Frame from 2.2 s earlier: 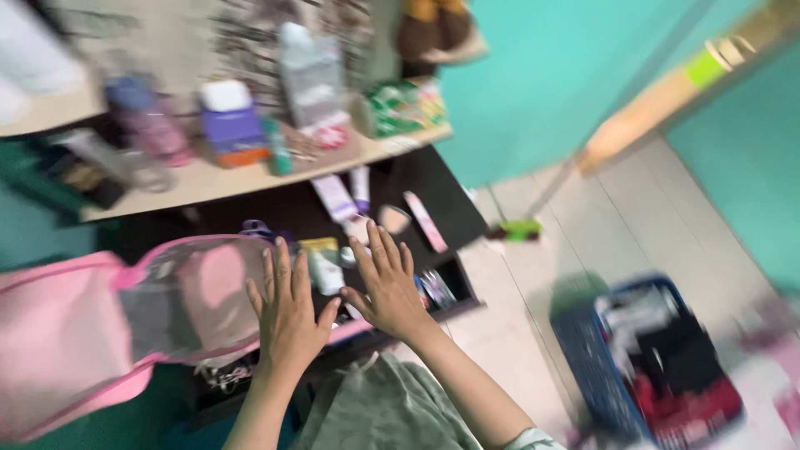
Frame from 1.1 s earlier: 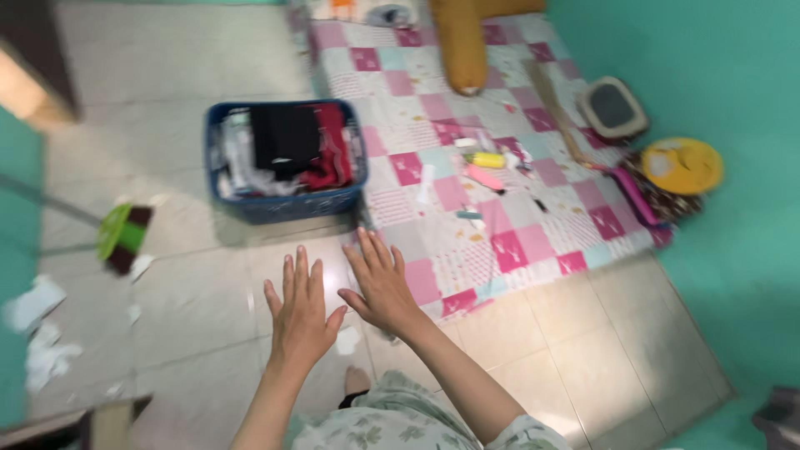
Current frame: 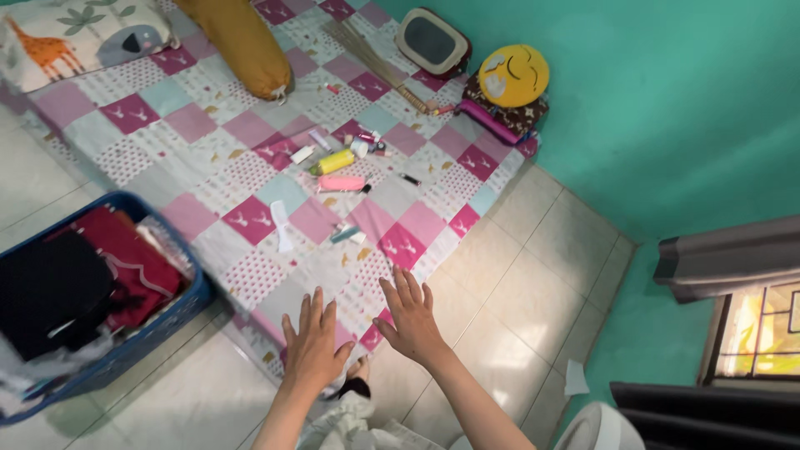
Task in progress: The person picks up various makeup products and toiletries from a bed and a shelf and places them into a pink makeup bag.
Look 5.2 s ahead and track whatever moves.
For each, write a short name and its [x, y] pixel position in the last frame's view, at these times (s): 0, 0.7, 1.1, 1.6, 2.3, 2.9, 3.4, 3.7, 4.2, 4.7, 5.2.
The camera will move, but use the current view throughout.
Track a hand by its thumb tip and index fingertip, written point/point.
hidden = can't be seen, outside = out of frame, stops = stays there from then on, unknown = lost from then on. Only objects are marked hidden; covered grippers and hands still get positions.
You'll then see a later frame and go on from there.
black bottle cap: [366, 189] [366, 189] [366, 189] [366, 189] [366, 189] [366, 189] [377, 190] [387, 194] [418, 182] [417, 214] [427, 283]
slim black tube with silver cap: [409, 179] [409, 179] [409, 179] [409, 179] [409, 179] [409, 179] [423, 183] [423, 188] [420, 175] [417, 201] [410, 256]
left hand: [351, 345]/[331, 299] [428, 242]/[415, 209] [455, 197]/[437, 170] [456, 186]/[433, 168] [464, 182]/[444, 170] [430, 196]/[411, 187] [389, 185]/[383, 174] [393, 182]/[389, 177] [421, 164]/[414, 162] [426, 198]/[420, 194] [448, 274]/[432, 273]
right hand: [376, 322]/[384, 281] [446, 232]/[453, 198] [468, 185]/[465, 157] [470, 168]/[464, 145] [461, 164]/[452, 149] [439, 181]/[431, 170] [429, 182]/[422, 171] [430, 182]/[423, 177] [434, 149]/[418, 139] [445, 173]/[420, 171] [452, 230]/[422, 239]

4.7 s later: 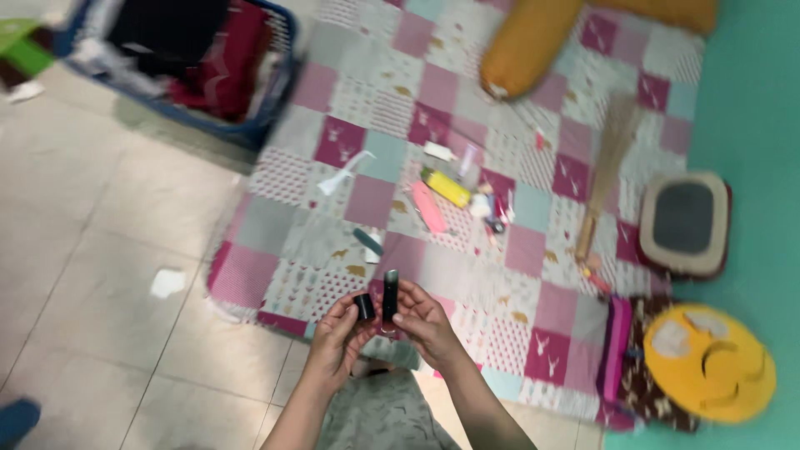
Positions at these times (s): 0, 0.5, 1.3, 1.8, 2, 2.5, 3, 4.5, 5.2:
black bottle cap: [364, 306] [250, 375] [71, 425] outside outside outside outside outside outside
slim black tube with silver cap: [390, 297] [248, 366] outside outside outside outside hidden outside outside
left hand: [353, 308]/[363, 296] [226, 395]/[229, 370] outside/[14, 432] outside outside outside outside unknown
right hand: [395, 317]/[390, 281] [271, 373]/[253, 334] outside outside outside outside outside outside outside

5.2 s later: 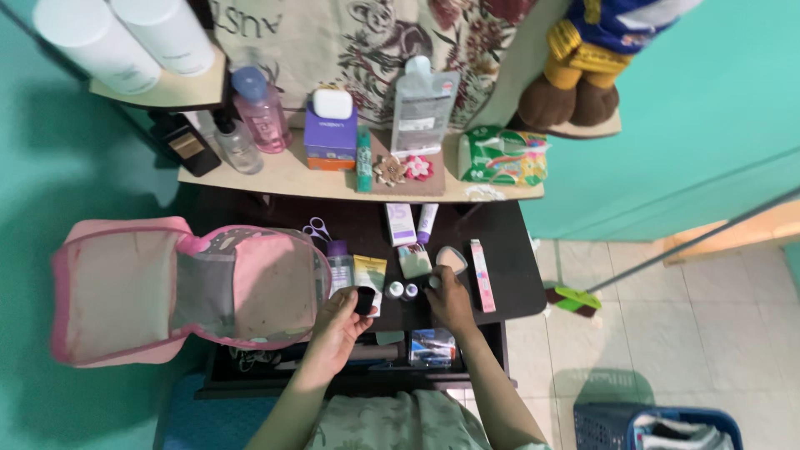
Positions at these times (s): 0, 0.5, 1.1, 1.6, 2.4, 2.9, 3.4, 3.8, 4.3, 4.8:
black bottle cap: [364, 300] [367, 291] [372, 266] [374, 257] [359, 258] [371, 263] [364, 258] [277, 189] [243, 131] [230, 133]
slim black tube with silver cap: [434, 283] [449, 294] stops
clear glass spray bottle: [239, 148] [239, 148] [258, 153] [297, 239] [345, 306] [353, 302] [351, 295] [300, 212] [260, 161] [253, 168]
left hand: [351, 294]/[359, 293] [350, 290]/[361, 286] [301, 174]/[250, 147] [324, 250]/[309, 232] [359, 314]/[358, 287] [364, 316]/[362, 286] [363, 308]/[356, 275] [310, 223]/[288, 197] [272, 161]/[239, 139] [283, 191]/[241, 176]
right hand: [427, 290]/[436, 270] [367, 310]/[363, 277] [368, 284]/[373, 257] [376, 272]/[384, 243] [360, 302]/[363, 241] [383, 263]/[374, 245] [394, 251]/[385, 241] [383, 266]/[380, 254] [346, 254]/[344, 237] [354, 252]/[358, 227]

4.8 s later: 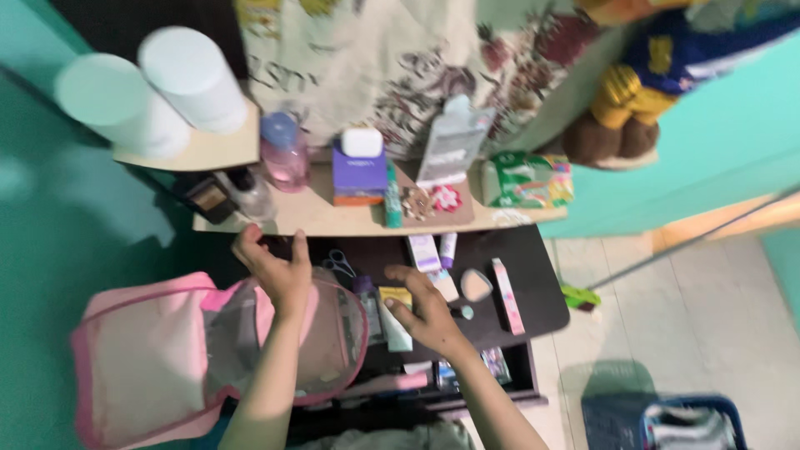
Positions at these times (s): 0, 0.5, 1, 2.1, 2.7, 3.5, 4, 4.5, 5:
left hand: [301, 236]/[256, 224] [442, 319]/[420, 267] [544, 408]/[548, 345] outside outside outside outside unknown
right hand: [389, 302]/[390, 273] [448, 331]/[470, 286] [562, 409]/[608, 379] outside outside unknown

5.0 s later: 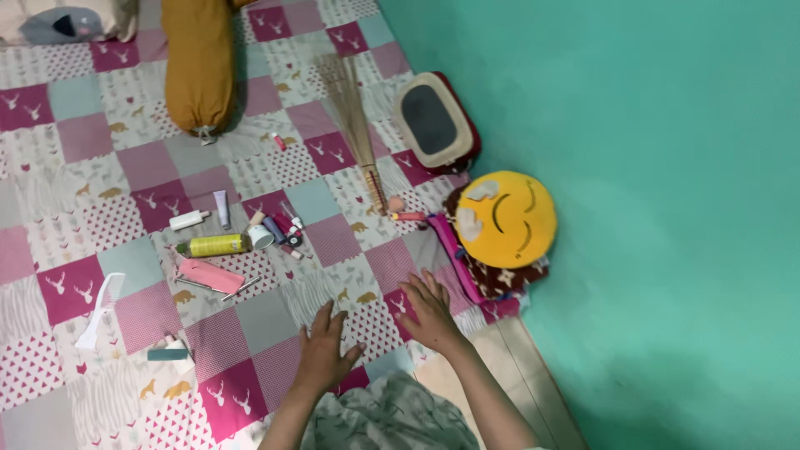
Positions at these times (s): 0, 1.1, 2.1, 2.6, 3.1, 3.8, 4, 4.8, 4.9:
pink tube with yellow cap: [408, 216] [426, 215] [339, 239] [330, 249] [317, 247] [277, 230] [271, 238] [294, 308] [290, 326]
peach powder puff: [396, 204] [396, 204] [425, 201] [431, 244] [332, 242] [304, 238] [312, 237] [348, 303] [347, 317]
small white powder jar: [260, 236] [260, 236] [260, 236] [260, 236] [260, 236] [294, 233] [292, 244] [322, 298] [322, 313]
left hand: [363, 348]/[344, 310] [363, 258]/[356, 234] [342, 239]/[339, 234] [332, 246]/[330, 243] [318, 247]/[314, 241] [285, 232]/[274, 230] [280, 239]/[274, 241] [312, 309]/[306, 308] [310, 328]/[303, 327]
right hand: [400, 317]/[402, 285] [430, 229]/[432, 212] [423, 201]/[429, 186] [422, 241]/[424, 236] [327, 238]/[326, 226] [295, 232]/[298, 215] [303, 232]/[304, 218] [345, 288]/[338, 280] [345, 307]/[338, 298]

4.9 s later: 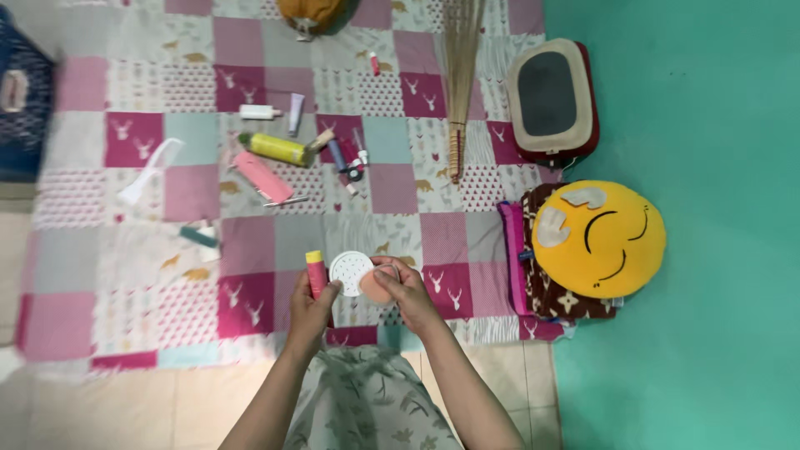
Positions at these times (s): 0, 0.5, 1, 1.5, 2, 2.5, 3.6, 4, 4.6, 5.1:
pink tube with yellow cap: [316, 276] [198, 362] outside outside outside outside hidden hidden hidden hidden
peach powder puff: [376, 285] [286, 335] outside outside outside hidden hidden hidden hidden hidden
small white powder jar: [351, 273] [232, 356] outside outside outside hidden hidden hidden hidden hidden
left hand: [336, 285]/[329, 282] [220, 365]/[220, 345] outside outside outside outside unknown
right hand: [379, 274]/[373, 263] [278, 327]/[277, 313] outside outside outside unknown

